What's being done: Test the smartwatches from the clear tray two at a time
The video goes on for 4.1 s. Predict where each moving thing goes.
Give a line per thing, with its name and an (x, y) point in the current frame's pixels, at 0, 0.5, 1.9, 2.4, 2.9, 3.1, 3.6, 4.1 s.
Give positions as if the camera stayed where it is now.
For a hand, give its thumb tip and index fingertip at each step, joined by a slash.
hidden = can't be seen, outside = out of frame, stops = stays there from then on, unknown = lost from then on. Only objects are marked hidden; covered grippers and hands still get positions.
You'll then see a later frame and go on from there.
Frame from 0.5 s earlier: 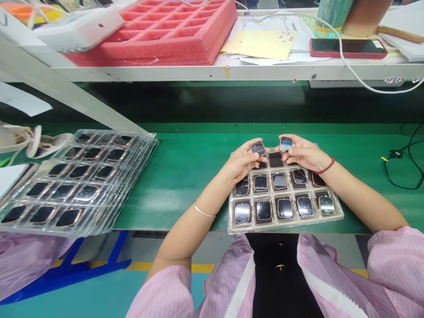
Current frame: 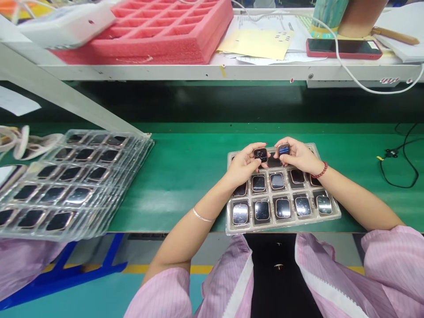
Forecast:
rose-gold square smartwatch: (260, 155) (261, 154) (260, 159) (261, 155) (258, 151) (271, 169) (269, 174) (267, 157)
rose-gold square smartwatch: (284, 150) (284, 152) (282, 154) (282, 154) (282, 154) (282, 152) (307, 161) (358, 224)
left hand: (265, 162)/(267, 145) (265, 160)/(266, 145) (268, 160)/(268, 154) (264, 161)/(267, 147) (259, 166)/(261, 145) (267, 189)/(278, 161) (272, 199)/(285, 165) (274, 162)/(271, 150)
right hand: (278, 160)/(277, 148) (278, 161)/(276, 150) (278, 161)/(273, 154) (279, 162)/(274, 154) (281, 163)/(274, 153) (280, 162)/(274, 152) (320, 160)/(291, 152) (403, 244)/(310, 200)

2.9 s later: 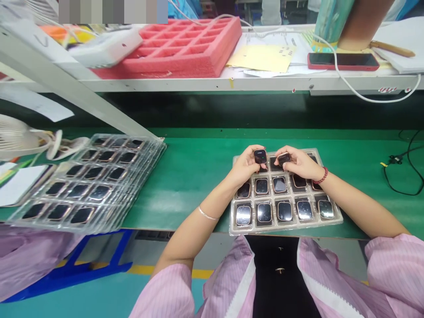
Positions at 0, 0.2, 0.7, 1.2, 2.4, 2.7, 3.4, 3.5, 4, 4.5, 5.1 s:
rose-gold square smartwatch: (260, 156) (272, 172) (267, 177) (268, 162) (259, 161) (256, 161) (264, 159) (264, 160) (268, 155) (276, 159) (272, 160)
rose-gold square smartwatch: (284, 159) (284, 158) (310, 163) (346, 217) (362, 167) (365, 158) (283, 157) (283, 158) (282, 155) (283, 160) (276, 163)
left hand: (261, 170)/(264, 150) (268, 191)/(279, 166) (271, 200)/(284, 168) (275, 167)/(273, 155) unknown
right hand: (282, 168)/(275, 158) (282, 167)/(276, 157) (314, 164)/(290, 157) (375, 233)/(304, 199) unknown

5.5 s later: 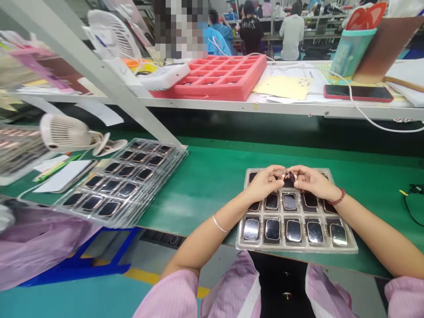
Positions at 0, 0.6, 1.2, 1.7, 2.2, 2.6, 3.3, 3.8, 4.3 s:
rose-gold square smartwatch: (282, 176) (276, 175) (272, 178) (272, 176) hidden hidden hidden hidden hidden
rose-gold square smartwatch: hidden hidden hidden (308, 178) (302, 165) (300, 164) (297, 167) stops
rose-gold square smartwatch: hidden hidden hidden (323, 179) (320, 171) (317, 166) (315, 168) (320, 172) (316, 171)
left hand: (287, 183)/(285, 170) (282, 182)/(282, 169) (272, 174)/(275, 173) (308, 179)/(303, 175) (303, 168)/(306, 163) (303, 163)/(306, 156) (296, 174)/(303, 163) (299, 165)/(304, 166) (301, 170)/(303, 167)
right hand: (290, 185)/(285, 173) (294, 184)/(285, 172) (292, 173)/(290, 173) (317, 175)/(320, 176) (314, 166)/(313, 163) (319, 168)/(310, 160) (312, 173)/(307, 161) (315, 168)/(311, 168) (310, 174)/(308, 167)

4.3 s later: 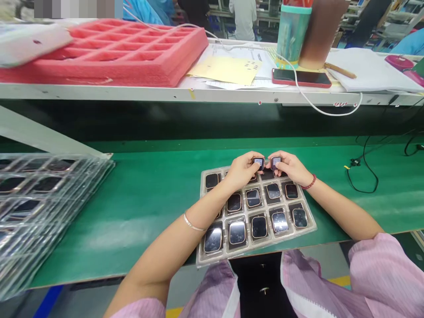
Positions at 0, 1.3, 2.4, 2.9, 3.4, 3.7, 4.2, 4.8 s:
left hand: (262, 163)/(264, 159) (261, 167)/(263, 160) (261, 162)/(265, 160) (258, 171)/(265, 156) (261, 162)/(265, 160) (260, 163)/(264, 159) stops

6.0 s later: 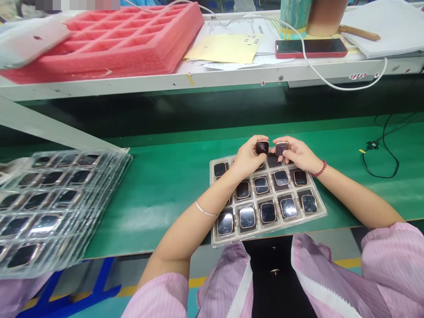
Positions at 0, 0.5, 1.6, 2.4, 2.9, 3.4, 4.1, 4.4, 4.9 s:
left hand: (265, 157)/(268, 141) (266, 155)/(268, 144) (265, 157)/(268, 143) (265, 156)/(267, 142) (266, 157)/(268, 143) (266, 155)/(268, 144) (270, 145)/(271, 149) (265, 148)/(271, 143) (268, 153)/(271, 146)
right hand: (280, 157)/(273, 144) (281, 158)/(272, 144) (281, 160)/(272, 146) (283, 160)/(271, 146) (283, 160)/(272, 145) (280, 158)/(272, 146) (277, 153)/(275, 152) stops

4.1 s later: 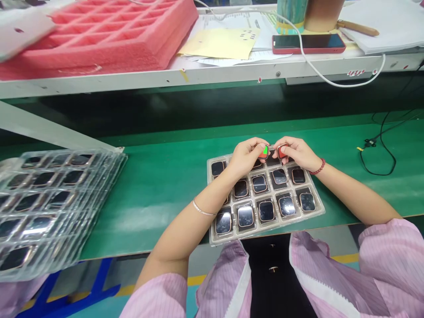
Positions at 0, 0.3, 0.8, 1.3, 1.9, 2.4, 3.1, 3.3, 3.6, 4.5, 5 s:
rose-gold square smartwatch: (263, 151) (263, 148) (265, 147) (263, 148) (265, 146) (262, 147) (262, 146) (261, 146) (261, 147) (260, 141) (254, 134)
rose-gold square smartwatch: (283, 152) (282, 151) (284, 149) (284, 148) (283, 148) (281, 146) (281, 146) (281, 148) (281, 148) (282, 142) (293, 129)
left hand: (269, 142)/(270, 146) (264, 145)/(270, 140) (268, 150)/(271, 142) (270, 146)/(270, 146) (267, 149)/(271, 142) (265, 154)/(269, 138) (266, 155)/(268, 138) (266, 155)/(268, 138) (266, 152)/(269, 140) (269, 154)/(264, 132) (248, 120)/(265, 138)
right hand: (276, 150)/(275, 149) (276, 152)/(275, 149) (276, 155)/(273, 149) (277, 154)/(276, 151) (280, 148)/(273, 145) (281, 156)/(273, 142) (282, 156)/(273, 141) (280, 156)/(274, 143) (280, 155)/(274, 144) (278, 156)/(274, 132) (300, 115)/(280, 135)

